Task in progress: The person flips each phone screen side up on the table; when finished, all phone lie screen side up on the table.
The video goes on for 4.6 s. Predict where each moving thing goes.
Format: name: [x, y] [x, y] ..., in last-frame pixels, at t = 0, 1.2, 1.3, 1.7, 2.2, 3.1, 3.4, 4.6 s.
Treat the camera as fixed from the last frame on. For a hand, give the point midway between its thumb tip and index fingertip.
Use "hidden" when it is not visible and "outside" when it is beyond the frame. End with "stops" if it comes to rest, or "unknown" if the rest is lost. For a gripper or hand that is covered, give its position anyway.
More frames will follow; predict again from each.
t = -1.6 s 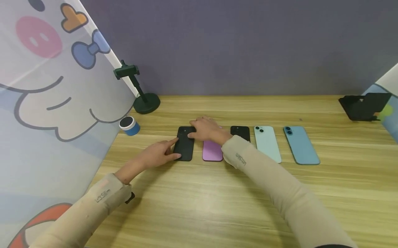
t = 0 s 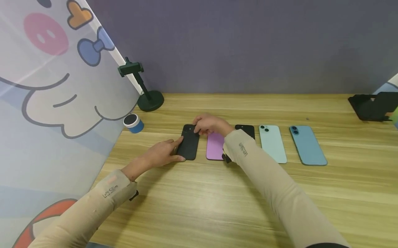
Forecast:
left hand: [182, 150] [182, 149] [182, 149] [183, 150] [191, 150] [196, 151] [194, 149] [189, 143]
right hand: [192, 129] [192, 127] [192, 127] [194, 126] [193, 127] [194, 126] [194, 123] [193, 119]

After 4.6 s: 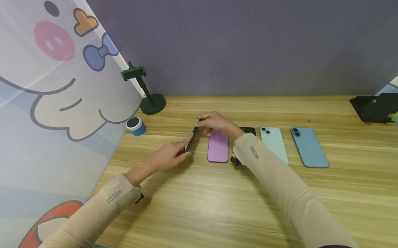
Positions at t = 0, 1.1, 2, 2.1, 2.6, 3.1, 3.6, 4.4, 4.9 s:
left hand: [191, 145] [177, 135] [182, 135] [182, 136] [183, 142] [183, 145] [184, 146] [183, 148] [184, 150]
right hand: [194, 121] [197, 119] [197, 118] [198, 119] [197, 125] [197, 128] stops

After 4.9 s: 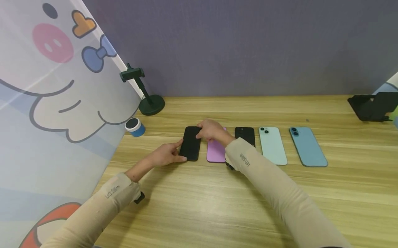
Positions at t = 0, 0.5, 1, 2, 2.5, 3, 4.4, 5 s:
left hand: [183, 150] [184, 151] [184, 150] [187, 142] [205, 149] [210, 153] stops
right hand: [195, 131] [197, 132] [197, 132] [210, 127] [221, 128] stops

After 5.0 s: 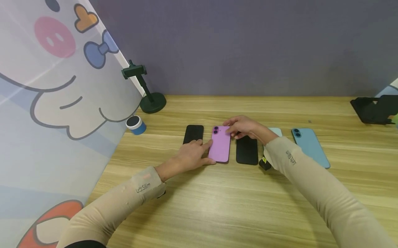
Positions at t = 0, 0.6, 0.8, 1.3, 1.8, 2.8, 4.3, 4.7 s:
left hand: [214, 153] [213, 152] [213, 152] [215, 152] [226, 153] [225, 149] [222, 146] [223, 146]
right hand: [225, 128] [223, 127] [223, 127] [223, 127] [222, 127] [222, 124] [221, 121] [220, 120]

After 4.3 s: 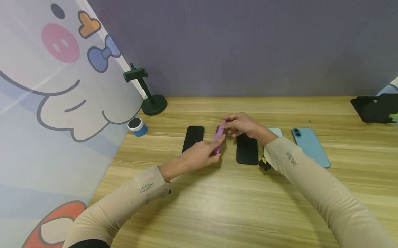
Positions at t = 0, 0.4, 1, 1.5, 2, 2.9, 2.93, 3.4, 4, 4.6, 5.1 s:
pink phone: [219, 138] [219, 136] [219, 136] [216, 138] [217, 137] [218, 128] [218, 128] [219, 132] [219, 138] [218, 140] [217, 142]
left hand: [223, 146] [223, 147] [222, 146] [213, 142] [209, 139] [208, 132] [208, 132] [212, 137] [213, 143] [212, 146] [211, 148]
right hand: [222, 122] [220, 121] [220, 121] [219, 118] [224, 117] [228, 116] [228, 116] [227, 119] [226, 124] [224, 128] [223, 129]

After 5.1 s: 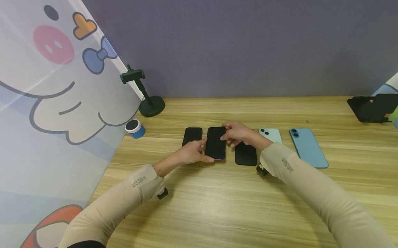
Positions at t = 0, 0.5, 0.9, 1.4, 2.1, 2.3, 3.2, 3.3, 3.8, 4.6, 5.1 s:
left hand: [210, 149] [210, 151] [211, 152] [211, 151] [211, 155] [211, 154] [211, 154] [211, 154] [218, 144] [240, 155] [242, 157]
right hand: [221, 130] [221, 132] [222, 132] [221, 131] [222, 133] [221, 133] [221, 133] [221, 133] [235, 126] [251, 131] [251, 132]

